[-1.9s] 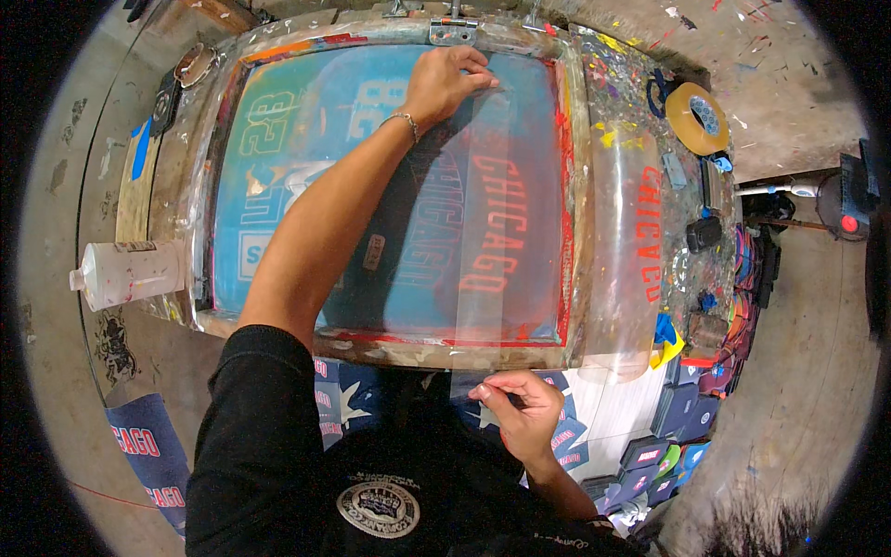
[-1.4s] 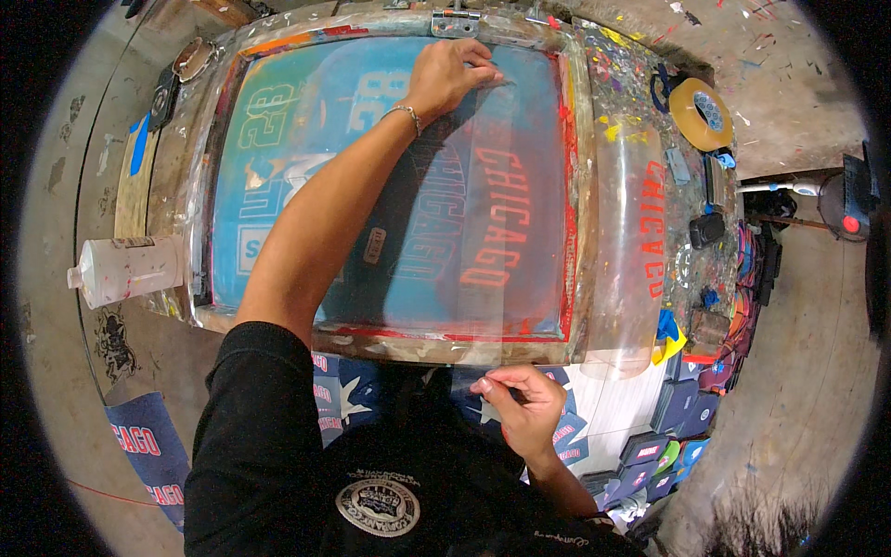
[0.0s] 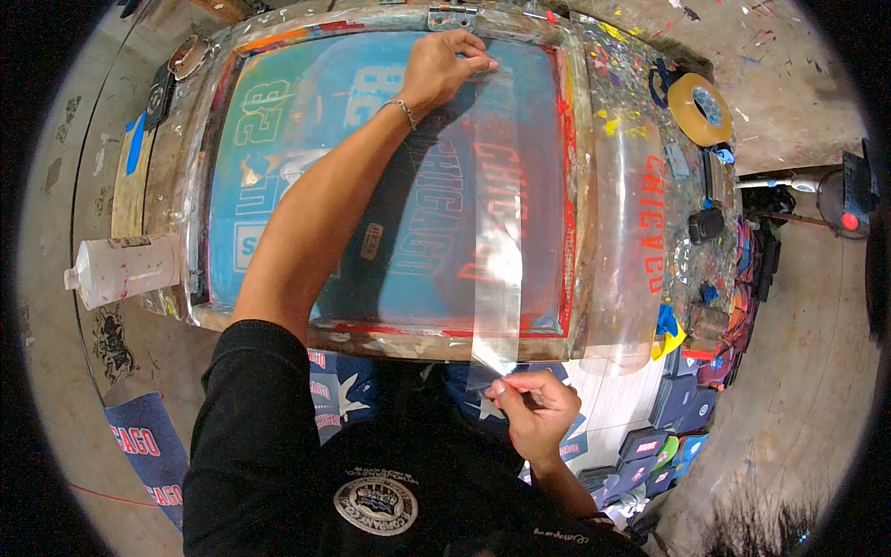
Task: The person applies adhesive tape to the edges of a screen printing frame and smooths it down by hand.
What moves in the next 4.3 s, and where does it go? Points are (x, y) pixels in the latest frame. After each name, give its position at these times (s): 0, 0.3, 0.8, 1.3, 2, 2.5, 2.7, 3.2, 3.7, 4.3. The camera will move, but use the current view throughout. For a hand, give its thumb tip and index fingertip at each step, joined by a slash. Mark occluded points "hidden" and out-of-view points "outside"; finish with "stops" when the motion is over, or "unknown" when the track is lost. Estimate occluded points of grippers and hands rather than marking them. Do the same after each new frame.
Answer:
right hand: (492, 384)/(501, 381) (484, 383)/(497, 381) (478, 385)/(493, 380) (475, 384)/(490, 380) stops

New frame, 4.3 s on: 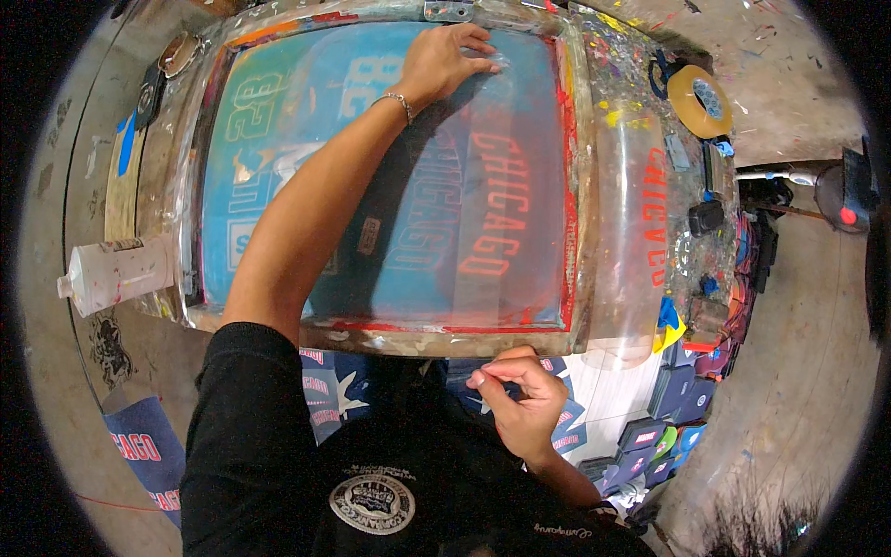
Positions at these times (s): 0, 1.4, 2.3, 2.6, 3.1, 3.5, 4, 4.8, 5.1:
strip of clear tape: (483, 220) (483, 221) (480, 224) (481, 226) (481, 217) (480, 218) (481, 219) (478, 207) (473, 202)
right hand: (471, 377)/(486, 371) (472, 370)/(479, 366) (470, 370)/(475, 365) (472, 368)/(477, 363) (487, 366)/(486, 354) (489, 362)/(484, 346) (494, 357)/(491, 341) (485, 358)/(482, 343) (487, 357)/(480, 342)

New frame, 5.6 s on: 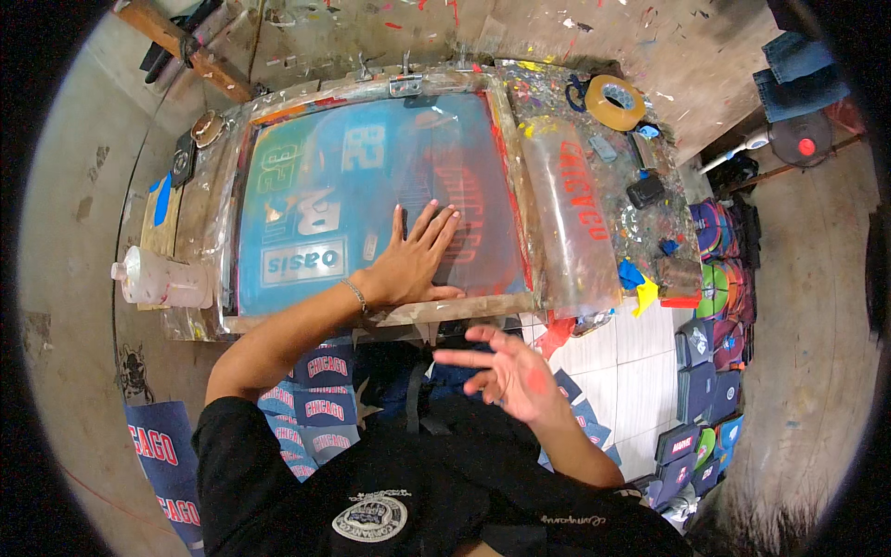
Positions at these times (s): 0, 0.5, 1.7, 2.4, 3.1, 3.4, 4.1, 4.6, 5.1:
roll of clear packing tape: (614, 103) (614, 103) (614, 103) (614, 103) (608, 98) (608, 108) (703, 278) (694, 314) (515, 411)
left hand: (458, 293)/(453, 214) (455, 356)/(463, 304) (458, 429)/(460, 378) (456, 393)/(468, 387) (461, 411)/(471, 392) (443, 423)/(447, 381) (459, 169)/(449, 134) (478, 276)/(492, 264) (529, 435)/(530, 367)
right hand: (497, 338)/(469, 336) (505, 351)/(488, 348) (656, 159)/(659, 157) (673, 168)/(673, 162) (621, 131)/(626, 98) (598, 107)/(596, 100) (738, 299)/(739, 288) (714, 334)/(719, 324) (535, 395)/(526, 387)

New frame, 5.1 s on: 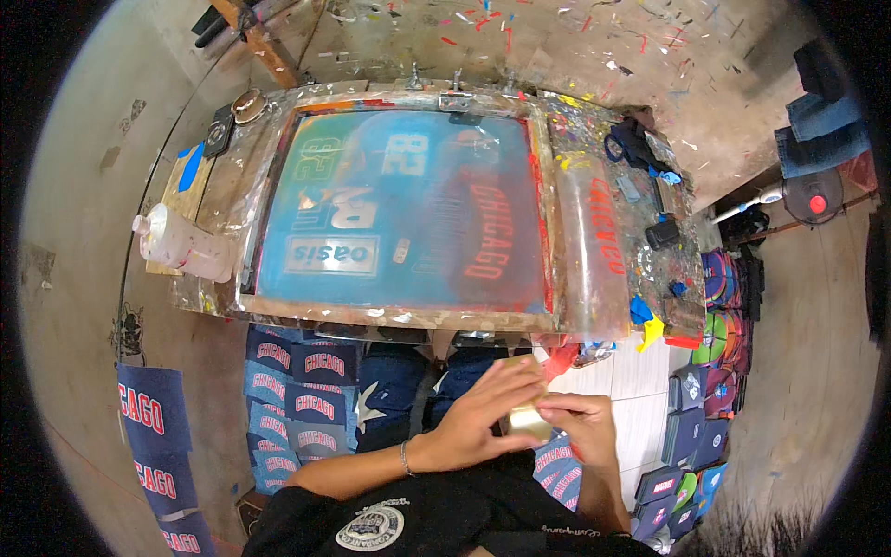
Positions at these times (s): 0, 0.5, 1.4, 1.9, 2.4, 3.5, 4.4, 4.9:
roll of clear packing tape: (526, 422) (501, 421) (505, 428) (575, 438) (595, 412) (682, 258) stops
strip of clear tape: hidden hidden (285, 419) hidden hidden hidden (377, 212) (407, 233)
left hand: (537, 447)/(547, 381) (489, 395)/(492, 378) (63, 374)/(69, 280) unknown
right hand: (544, 410)/(536, 402) (498, 405)/(496, 375) (497, 434)/(477, 396) (581, 532)/(599, 482) (594, 452)/(587, 418) (597, 390)/(636, 301) (400, 447)/(418, 350) (373, 440)/(400, 344)

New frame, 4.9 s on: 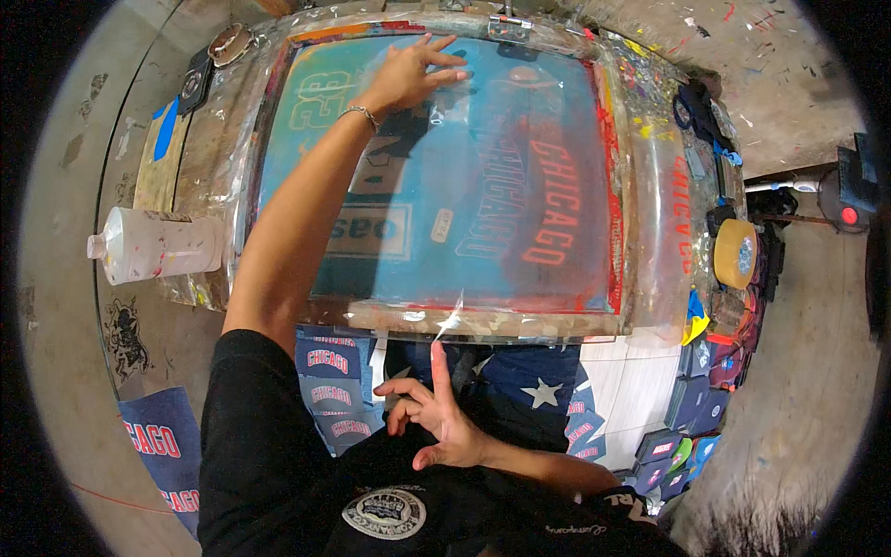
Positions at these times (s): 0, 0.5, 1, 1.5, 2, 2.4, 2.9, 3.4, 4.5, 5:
strip of clear tape: (448, 202) (446, 201) (443, 208) (446, 208) (439, 209) (440, 210) (438, 211) (432, 220) (440, 257) (446, 263)
left hand: (460, 80)/(459, 63) (457, 90)/(456, 73) (458, 93)/(455, 69) (458, 91)/(456, 70) (460, 89)/(444, 44) (465, 117)/(439, 49) (466, 121)/(441, 57) (420, 94)/(403, 86) (404, 262)/(391, 237) (404, 258)/(389, 238)
right hand: (418, 468)/(439, 341) (411, 465)/(438, 341) (408, 468)/(438, 340) (401, 474)/(437, 342) (398, 470)/(432, 341) (397, 472)/(431, 341) (391, 479)/(428, 333) (419, 507)/(427, 341) (485, 298)/(480, 288) (492, 274)/(485, 259)

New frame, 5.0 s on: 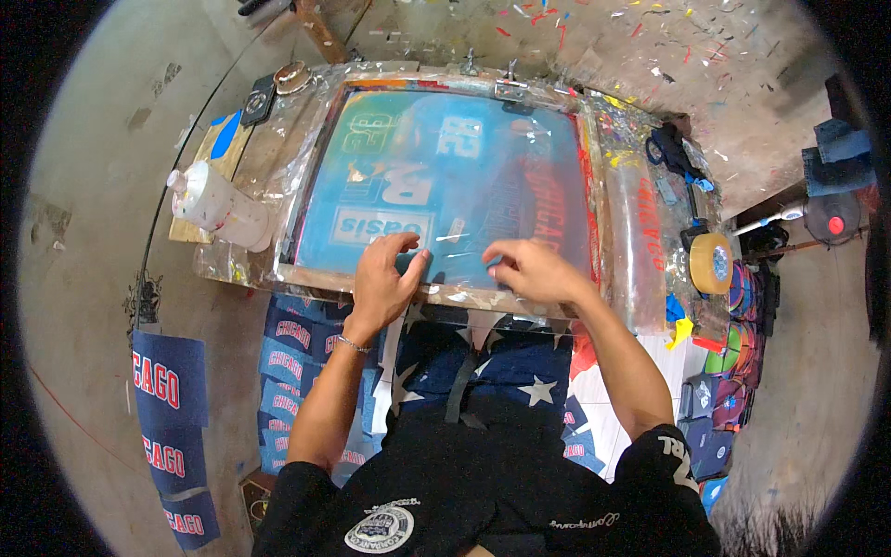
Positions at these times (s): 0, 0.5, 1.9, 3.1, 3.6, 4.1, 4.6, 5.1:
strip of clear tape: (457, 260) (452, 260) (452, 165) (451, 223) (446, 215) stops
left hand: (424, 254)/(413, 238) (426, 257)/(417, 242) (425, 257)/(416, 242) (450, 130)/(452, 136) (447, 112)/(449, 113) (472, 117)/(470, 118) (472, 120)/(467, 119) (467, 127)/(462, 122)
right hand: (493, 269)/(488, 261) (490, 278)/(479, 274) (489, 65)/(483, 65) (464, 345)/(465, 318) (448, 344)/(450, 326) (444, 322)/(443, 304) stops

